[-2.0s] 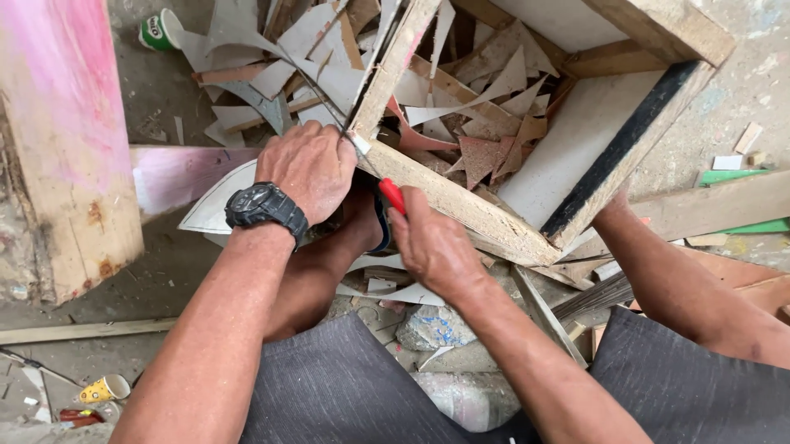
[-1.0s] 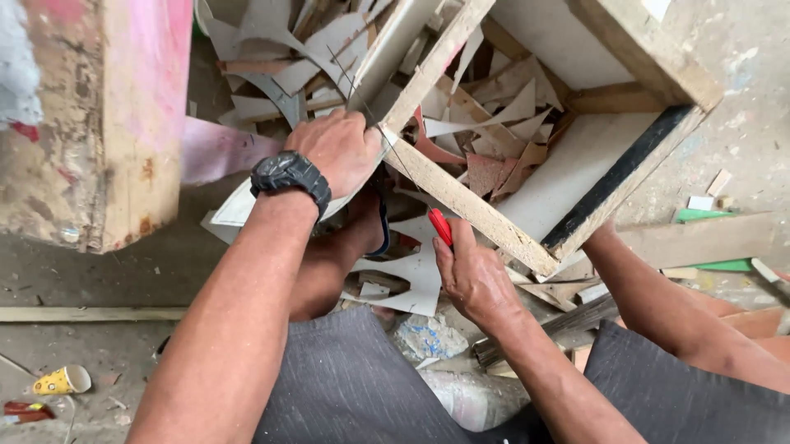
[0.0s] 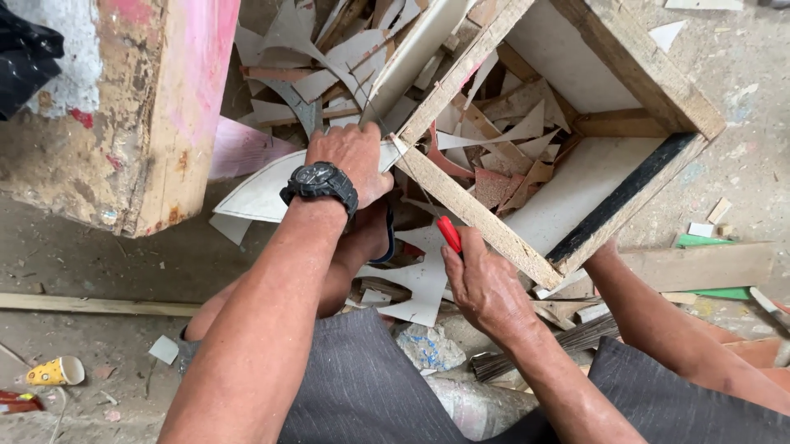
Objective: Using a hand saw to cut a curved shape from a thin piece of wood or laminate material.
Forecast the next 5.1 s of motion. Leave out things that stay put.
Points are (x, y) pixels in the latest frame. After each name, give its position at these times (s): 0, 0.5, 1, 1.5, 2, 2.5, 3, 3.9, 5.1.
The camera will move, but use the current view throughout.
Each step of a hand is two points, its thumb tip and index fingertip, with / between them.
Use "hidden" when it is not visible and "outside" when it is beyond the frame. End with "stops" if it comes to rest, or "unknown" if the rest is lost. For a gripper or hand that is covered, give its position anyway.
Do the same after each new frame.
red-handled hand saw: (427, 195) (426, 200) (502, 218) (524, 248) (515, 252) (508, 256) (505, 257) (509, 261) (504, 220)
white leaf-shaped laminate piece: (281, 183) (288, 188) (289, 211) (359, 230) (375, 209) (377, 219) (386, 227) stops
large white board with curved cut edge: (417, 52) (406, 62) (379, 66) stops
left hand: (391, 172)/(366, 149) (392, 176)/(370, 155) (389, 193)/(376, 180) (460, 216)/(460, 186) (490, 225)/(461, 192) (461, 209)/(461, 171) (462, 203)/(458, 169) (453, 201)/(449, 174) (463, 200)/(456, 175)
right hand: (446, 253)/(449, 245) (452, 262)/(455, 252) (522, 295)/(510, 290) (539, 319)/(526, 315) (531, 316)/(519, 316) (524, 319)/(516, 312) (519, 318)/(510, 313) (525, 316)/(518, 314) (507, 272)/(502, 278)

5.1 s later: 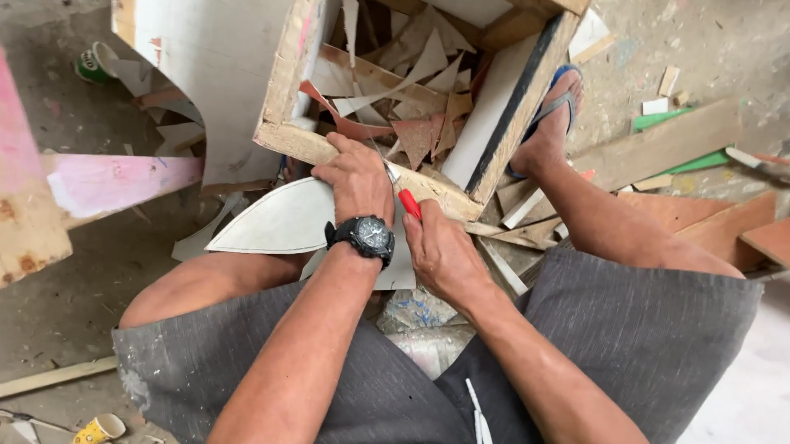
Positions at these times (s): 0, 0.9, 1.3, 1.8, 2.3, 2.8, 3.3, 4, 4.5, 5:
red-handled hand saw: (391, 175) (419, 218) (414, 199) (419, 207) (418, 212) (445, 197) (418, 218) (395, 184) (403, 193) (407, 196)
right hand: (406, 226)/(413, 232) (442, 266)/(447, 273) (431, 255)/(439, 261) (432, 261)/(438, 268) (435, 255)/(442, 261) (461, 254)/(463, 263) (442, 268)/(445, 279) (410, 221)/(418, 234) (419, 242)/(428, 254) (413, 232)/(422, 245)

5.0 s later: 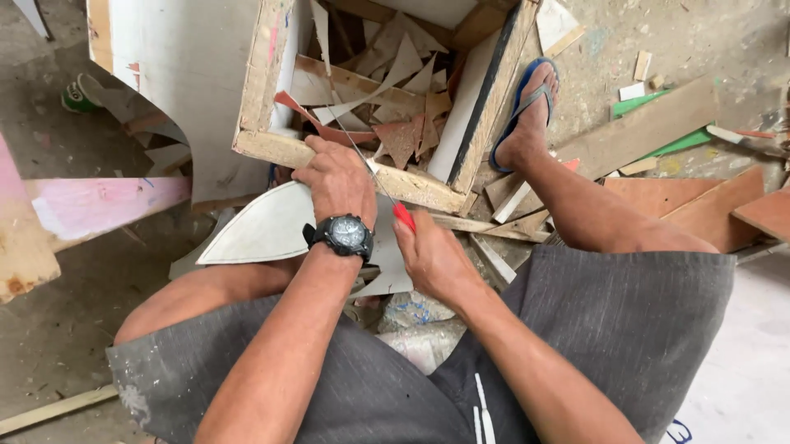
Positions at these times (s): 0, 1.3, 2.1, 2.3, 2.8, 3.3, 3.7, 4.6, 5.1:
red-handled hand saw: (384, 189) (385, 199) (380, 182) (388, 201) (493, 231) outside outside outside outside
white leaf-shaped laminate piece: (279, 222) (271, 218) (274, 222) (270, 222) (376, 292) outside outside outside outside
left hand: (347, 162)/(326, 138) (344, 167)/(326, 142) (341, 164)/(326, 142) (342, 169)/(327, 140) (390, 317)/(393, 202) outside outside outside outside
right hand: (392, 223)/(404, 236) (398, 243)/(406, 255) (391, 221)/(404, 235) (397, 246)/(411, 257) (490, 342)/(481, 304) outside outside outside outside

